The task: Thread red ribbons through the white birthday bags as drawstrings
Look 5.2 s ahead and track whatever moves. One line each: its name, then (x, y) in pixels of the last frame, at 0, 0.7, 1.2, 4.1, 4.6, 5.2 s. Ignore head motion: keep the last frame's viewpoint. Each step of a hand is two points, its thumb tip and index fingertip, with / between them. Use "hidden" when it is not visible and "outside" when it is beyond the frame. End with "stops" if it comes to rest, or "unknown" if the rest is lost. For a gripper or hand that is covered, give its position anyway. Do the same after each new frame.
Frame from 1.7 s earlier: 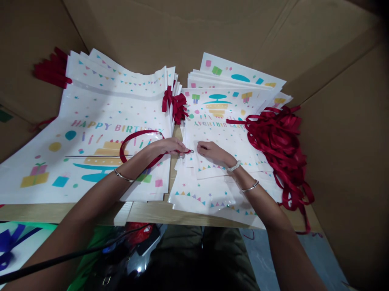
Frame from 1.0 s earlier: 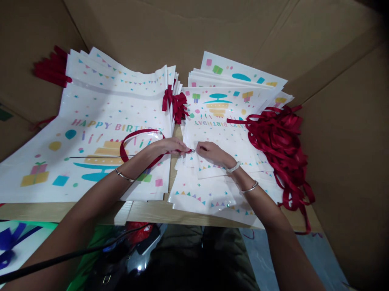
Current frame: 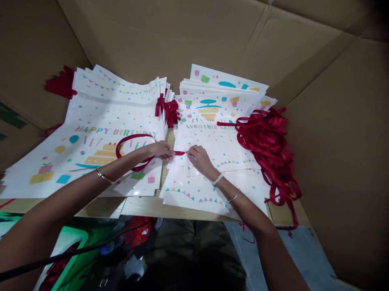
red ribbon: (126, 140) (136, 142) (141, 145) (155, 175) (141, 166) (156, 166)
right hand: (188, 155)/(186, 154) (186, 154)/(183, 148) (184, 155)/(181, 147) (184, 155)/(183, 141) (183, 154)/(182, 141) (170, 151)/(169, 136)

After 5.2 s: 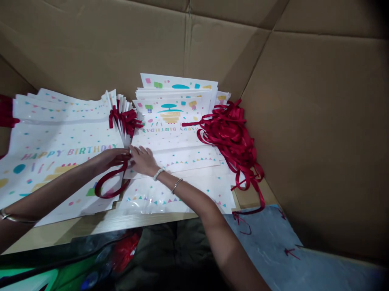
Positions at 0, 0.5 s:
red ribbon: (108, 179) (95, 174)
left hand: (130, 153)/(131, 154) (153, 178)/(157, 164)

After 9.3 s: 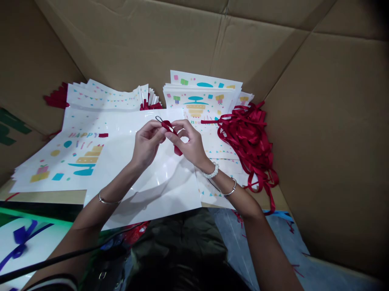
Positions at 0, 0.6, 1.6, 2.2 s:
red ribbon: (172, 136) (170, 130) (181, 141) (182, 141)
thin metal threading rod: (191, 148) (209, 154) (212, 161) (213, 162)
left hand: (167, 129)/(162, 130) (167, 131)/(163, 135) (172, 133)/(171, 140) (176, 133)/(173, 142)
right hand: (164, 135)/(168, 127) (171, 133)/(167, 134) (170, 134)/(176, 141) (176, 135)/(182, 137)

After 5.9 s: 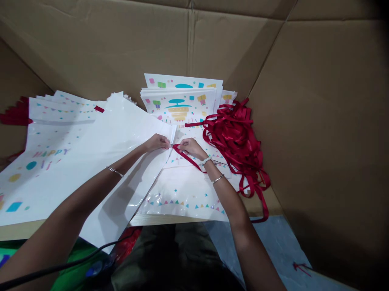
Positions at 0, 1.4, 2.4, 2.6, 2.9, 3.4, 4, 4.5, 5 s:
red ribbon: (189, 159) (189, 159) (189, 158) (189, 159) (189, 158) (192, 162) (191, 157) (189, 153) (190, 149)
thin metal threading rod: (213, 161) (212, 161) (212, 161) (213, 161) (213, 161) (204, 157) (211, 157) (211, 159) (205, 157)
right hand: (175, 145)/(177, 147) (177, 148)/(179, 152) (177, 148)/(179, 151) (178, 148)/(180, 151) (178, 148)/(182, 151) (175, 144)/(179, 148) (177, 148)/(176, 149) (173, 142)/(177, 147) (195, 144)/(205, 149)

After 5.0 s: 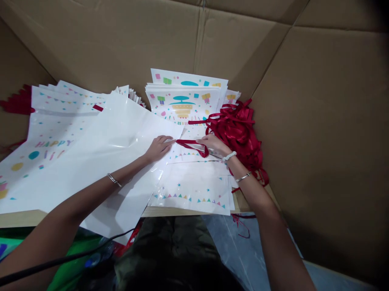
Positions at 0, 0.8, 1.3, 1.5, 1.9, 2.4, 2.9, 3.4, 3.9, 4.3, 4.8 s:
white birthday bag: (117, 162) (116, 162) (110, 165) (112, 166) (128, 171) (129, 176) (136, 177) (160, 176) stops
red ribbon: (193, 145) (196, 146) (184, 138) (185, 139) (190, 138) (188, 137) (187, 137) (107, 141) stops
thin metal threading rod: (208, 154) (205, 153) (173, 139) (165, 137) (157, 133) (151, 135) (133, 135) hidden hidden hidden hidden
left hand: (170, 146)/(176, 142) (170, 146)/(176, 142) (170, 146)/(175, 141) (170, 145)/(175, 139) (183, 149)/(187, 137) (180, 145)/(179, 131) (158, 137)/(158, 126) (108, 139)/(108, 142) (101, 141)/(101, 146) (105, 144)/(108, 144) (104, 142)/(107, 143)
right hand: (199, 141)/(208, 146) (219, 159)/(217, 158) (187, 142)/(185, 144) (191, 145)/(189, 146) (190, 142)/(188, 144) (198, 146)/(197, 137) (177, 148)/(177, 143) (184, 139)/(188, 139) (185, 140)/(188, 138) (185, 140)/(187, 136) (183, 139)/(184, 133)

